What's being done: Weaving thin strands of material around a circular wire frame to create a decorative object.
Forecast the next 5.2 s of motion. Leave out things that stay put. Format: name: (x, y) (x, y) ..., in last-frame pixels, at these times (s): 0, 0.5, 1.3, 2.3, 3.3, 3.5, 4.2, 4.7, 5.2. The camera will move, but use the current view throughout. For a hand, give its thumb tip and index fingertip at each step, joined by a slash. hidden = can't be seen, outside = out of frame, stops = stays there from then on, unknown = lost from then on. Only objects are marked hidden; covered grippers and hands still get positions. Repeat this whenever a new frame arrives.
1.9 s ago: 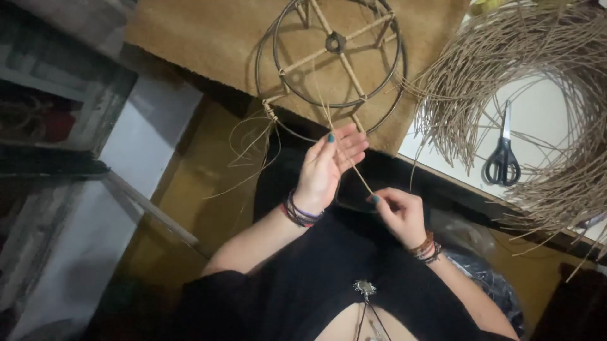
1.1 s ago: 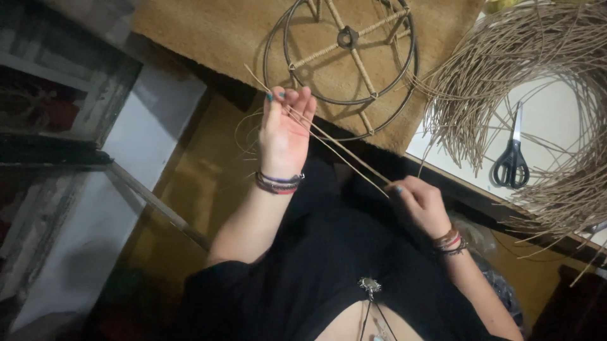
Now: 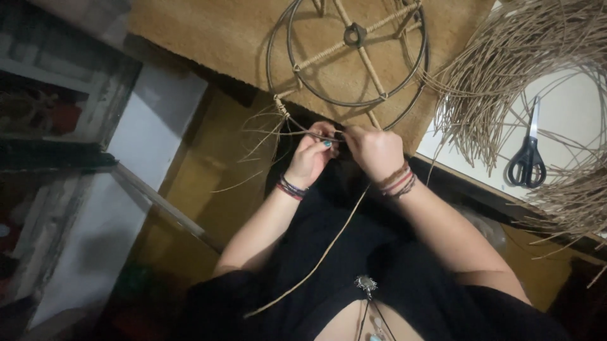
thin tan paper cord strand: (349, 138) (362, 160) (355, 156) (346, 144) (343, 152) (341, 155) (283, 146) hidden hidden
left hand: (329, 143)/(331, 125) (371, 195)/(378, 186) (322, 180)/(327, 161) (315, 102)/(318, 94) (342, 140)/(356, 139) (338, 145)/(354, 152) (288, 123)/(289, 125) (332, 143)/(336, 140) (439, 159)/(468, 151)
right hand: (347, 137)/(352, 137) (369, 173)/(351, 168) (365, 158)/(358, 160) (362, 165)/(357, 159) (360, 141)/(362, 138) (358, 133)/(361, 130) (366, 146)/(367, 142) (454, 94)/(456, 93) (534, 180)/(541, 175)

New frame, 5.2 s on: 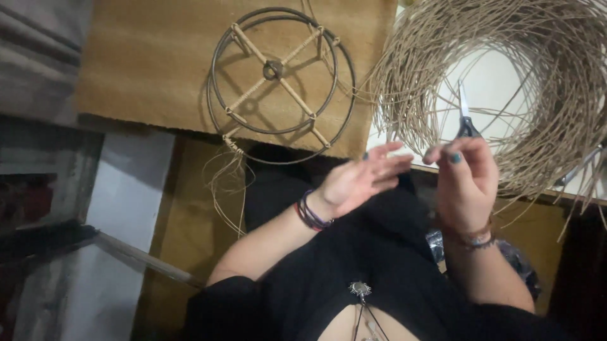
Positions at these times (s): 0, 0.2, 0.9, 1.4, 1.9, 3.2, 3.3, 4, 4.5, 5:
thin tan paper cord strand: (422, 157) (395, 190) (368, 220) (349, 183) (354, 203) (311, 163) (313, 170) (313, 169) (309, 174) (305, 164)
left hand: (370, 158)/(398, 143) (324, 136)/(330, 139) (332, 158)/(343, 148) (323, 152)/(337, 156) (250, 130)/(263, 124) (290, 185)/(295, 186) (315, 205)/(322, 203) (305, 155)/(299, 133) (318, 213)/(306, 164) (272, 137)/(280, 137)
right hand: (451, 158)/(454, 152) (474, 166)/(472, 166) (381, 185)/(372, 187) (360, 188)/(353, 196) (364, 206)/(365, 211) (324, 174)/(325, 159) (331, 173)/(318, 168) (324, 177)/(320, 172) (318, 173)/(313, 177) (320, 174)/(314, 168)

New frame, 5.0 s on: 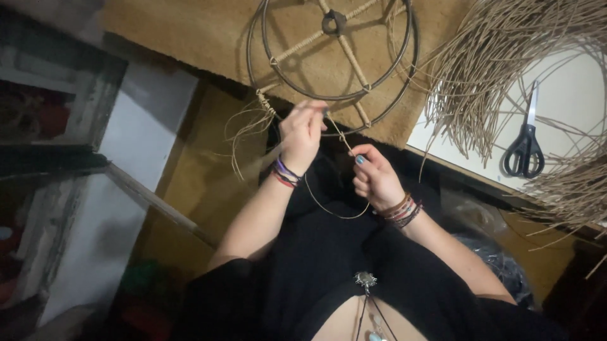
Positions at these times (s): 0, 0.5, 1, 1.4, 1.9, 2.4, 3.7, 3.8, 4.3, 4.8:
thin tan paper cord strand: (346, 145) (343, 145) (344, 161) (334, 163) (325, 169) (265, 143) hidden hidden hidden hidden
thin tan paper cord strand: hidden hidden hidden hidden hidden hidden (434, 188) (422, 190) (404, 191) (416, 187)
left hand: (320, 109)/(328, 111) (315, 122)/(324, 128) (335, 142)/(346, 128) (347, 140)/(347, 140) (320, 137)/(324, 132) (257, 133)/(257, 135) (331, 108)/(347, 119) (292, 108)/(310, 119) (281, 119)/(293, 122) (410, 143)/(428, 139)
right hand: (359, 158)/(353, 150) (355, 163)/(346, 154) (346, 166)/(347, 168) (356, 133)/(358, 132) (356, 129)/(358, 132) (381, 146)/(379, 138) (556, 164)/(552, 166) (556, 171)/(549, 167) (571, 171)/(567, 175) (417, 182)/(408, 180)

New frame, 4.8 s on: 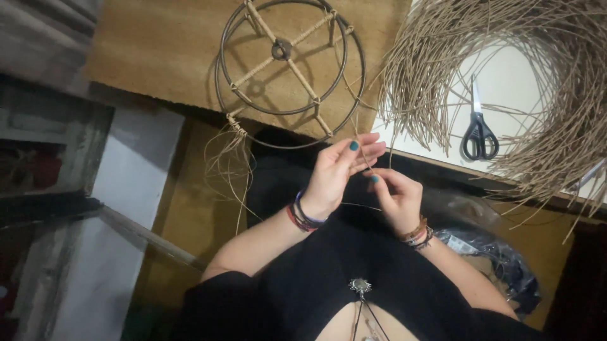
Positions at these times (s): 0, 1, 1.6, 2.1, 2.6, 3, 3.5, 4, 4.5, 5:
thin tan paper cord strand: (372, 180) (371, 189) (352, 161) (307, 148) (321, 158) (327, 158) (325, 163) (317, 159) (316, 154) (309, 162)
left hand: (355, 140)/(373, 135) (238, 113)/(248, 115) (277, 160)/(291, 164) (288, 154)/(284, 145) (337, 178)/(343, 177) (322, 146)/(318, 121) (300, 177)/(310, 171) (306, 149)/(314, 148) (279, 122)/(283, 114) (306, 182)/(310, 188)
right hand: (374, 175)/(367, 175) (382, 192)/(381, 196) (354, 159)/(346, 160) (309, 148)/(309, 136) (340, 181)/(327, 170) (335, 164)/(330, 159) (336, 162)/(329, 167) (330, 161)/(322, 157) (333, 167)/(329, 166) (325, 172)/(309, 165)

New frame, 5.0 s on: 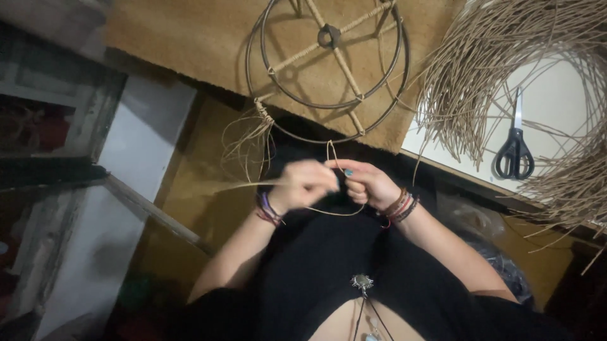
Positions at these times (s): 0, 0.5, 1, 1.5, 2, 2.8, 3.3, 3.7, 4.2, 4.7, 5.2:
thin tan paper cord strand: (334, 161) (329, 165) (326, 173) (271, 165) hidden hidden hidden hidden hidden hidden hidden
thin tan paper cord strand: hidden hidden hidden hidden (497, 110) (399, 194) (382, 223) (392, 196) (410, 173) (390, 189) (355, 167)
left hand: (330, 182)/(334, 188) (326, 143)/(338, 139) (333, 147)/(337, 143) (276, 130)/(282, 132) (298, 155)/(290, 144) (259, 132)/(271, 138) (344, 158)/(360, 156) (376, 151)/(401, 143) (250, 96)/(273, 94) (225, 94)/(244, 93) (303, 158)/(319, 167)
right hand: (348, 172)/(332, 163) (338, 176)/(347, 178) (347, 141)/(352, 142) (351, 141)/(354, 144) (511, 99)/(512, 102) (551, 167)/(539, 172) (459, 182)/(443, 180) (393, 198)/(386, 200) (422, 177)/(410, 180) (398, 190)/(395, 193) (367, 166)/(360, 166)

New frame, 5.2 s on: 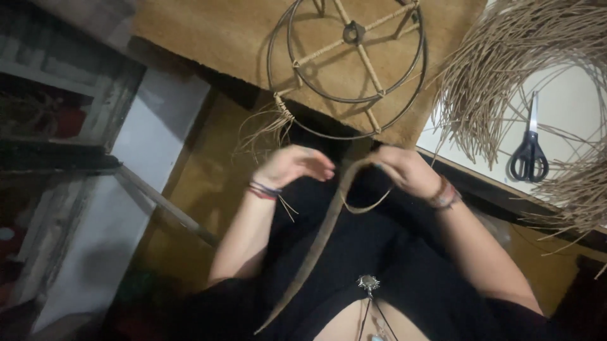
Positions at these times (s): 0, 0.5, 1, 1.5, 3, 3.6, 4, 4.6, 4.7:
thin tan paper cord strand: (365, 163) (352, 141) (365, 155) (355, 151) (340, 156) (337, 163) (336, 157) (341, 154) (345, 154)
left hand: (313, 153)/(328, 163) (323, 145)/(324, 141) (365, 140)/(372, 137) (335, 154)/(346, 139) (336, 169)/(334, 171) (338, 138)/(349, 145) (335, 143)/(341, 143) (340, 149)/(344, 154) (344, 149)/(348, 151)
right hand: (377, 162)/(370, 162) (357, 152)/(373, 128) (366, 164)/(365, 162) (366, 152)/(361, 153) (346, 165)/(330, 156) (351, 147)/(350, 127) (350, 136)/(355, 132) stops

